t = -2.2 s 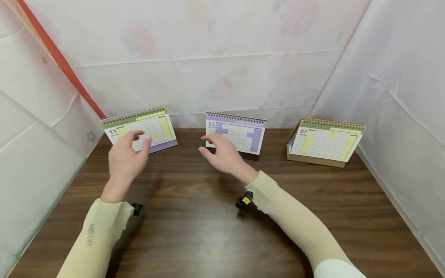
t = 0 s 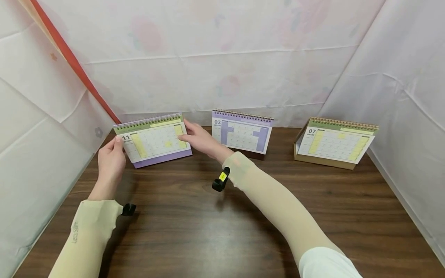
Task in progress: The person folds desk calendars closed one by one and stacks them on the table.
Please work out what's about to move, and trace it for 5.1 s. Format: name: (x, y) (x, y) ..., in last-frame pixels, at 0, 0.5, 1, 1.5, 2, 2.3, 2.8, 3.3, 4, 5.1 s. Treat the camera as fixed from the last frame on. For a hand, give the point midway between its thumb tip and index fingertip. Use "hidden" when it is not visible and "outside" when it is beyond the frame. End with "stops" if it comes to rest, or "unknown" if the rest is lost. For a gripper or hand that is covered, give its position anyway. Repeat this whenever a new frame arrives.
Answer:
purple desk calendar: (154, 141) (155, 143) (155, 142) (154, 141) (156, 142) (153, 140) (151, 143) (155, 144) (155, 143) (163, 146)
left hand: (111, 134) (108, 130) (108, 123) (106, 121) (102, 127) (99, 127) (108, 133) (111, 134) (113, 132) (118, 136)
right hand: (174, 126) (174, 117) (172, 110) (171, 108) (172, 115) (173, 120) (175, 126) (177, 126) (179, 125) (186, 128)

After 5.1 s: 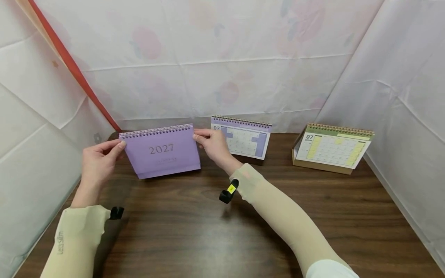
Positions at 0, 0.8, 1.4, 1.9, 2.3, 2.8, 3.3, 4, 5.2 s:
purple desk calendar: (162, 152) (195, 164) (231, 172) (231, 176) (231, 179) stops
left hand: (117, 142) (149, 151) (188, 159) (191, 162) (191, 168) (192, 172) (191, 182) (191, 195) (193, 182)
right hand: (185, 134) (224, 148) (261, 161) (262, 165) (262, 170) (261, 175) (257, 190) (256, 197) (256, 187)

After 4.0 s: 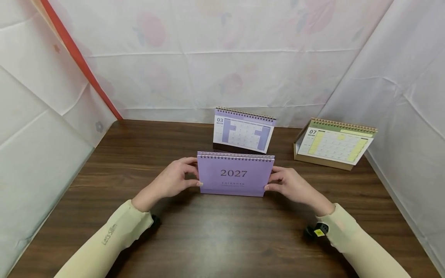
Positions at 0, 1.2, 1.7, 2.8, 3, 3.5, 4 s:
purple desk calendar: (234, 175) (232, 172) (233, 180) (232, 189) stops
left hand: (194, 184) (196, 172) (197, 175) (195, 185) (197, 190) (209, 199) (216, 208)
right hand: (258, 189) (258, 180) (257, 182) (259, 190) (258, 191) (244, 203) (238, 208)

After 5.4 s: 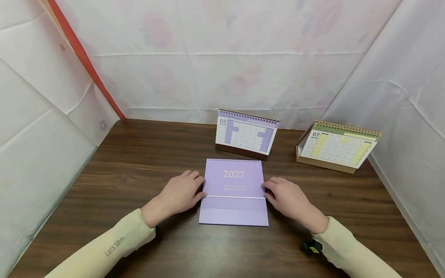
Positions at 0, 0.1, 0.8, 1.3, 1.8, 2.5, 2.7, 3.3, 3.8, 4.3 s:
purple desk calendar: (234, 191) (234, 190) (224, 191) (208, 189) (188, 186) (172, 183) (166, 182) (160, 182) (151, 182) (151, 182)
left hand: (198, 191) (198, 188) (193, 186) (196, 192) (206, 201) (196, 203) (189, 201) (182, 191) (201, 157) (209, 112)
right hand: (258, 193) (257, 193) (246, 197) (227, 197) (212, 195) (221, 196) (233, 191) (270, 167) (275, 149) (274, 138)

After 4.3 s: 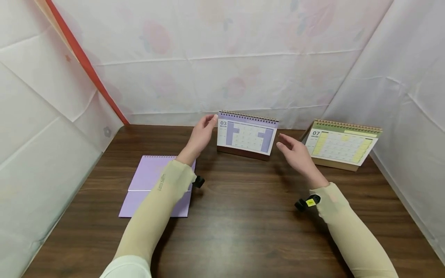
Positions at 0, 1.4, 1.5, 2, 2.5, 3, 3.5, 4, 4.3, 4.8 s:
left hand: (210, 115) (216, 118) (216, 118) (215, 118) (214, 113) (214, 112) (213, 116) (212, 121) stops
right hand: (274, 138) (274, 130) (274, 130) (275, 129) (275, 121) (276, 123) (276, 125) stops

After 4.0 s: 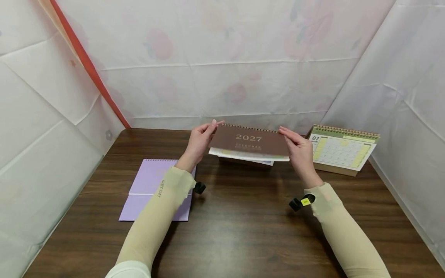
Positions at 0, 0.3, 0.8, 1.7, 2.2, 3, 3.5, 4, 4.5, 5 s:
brown desk calendar: (249, 144) (248, 148) (248, 148) (249, 146) (249, 147) (245, 156) (242, 165) (242, 172) stops
left hand: (214, 125) (216, 126) (216, 128) (215, 132) (215, 134) (208, 146) (204, 157) (204, 170) (204, 183) (204, 183)
right hand: (276, 132) (276, 133) (276, 133) (274, 145) (272, 146) (274, 154) (270, 161) (269, 171) (267, 186) (267, 187)

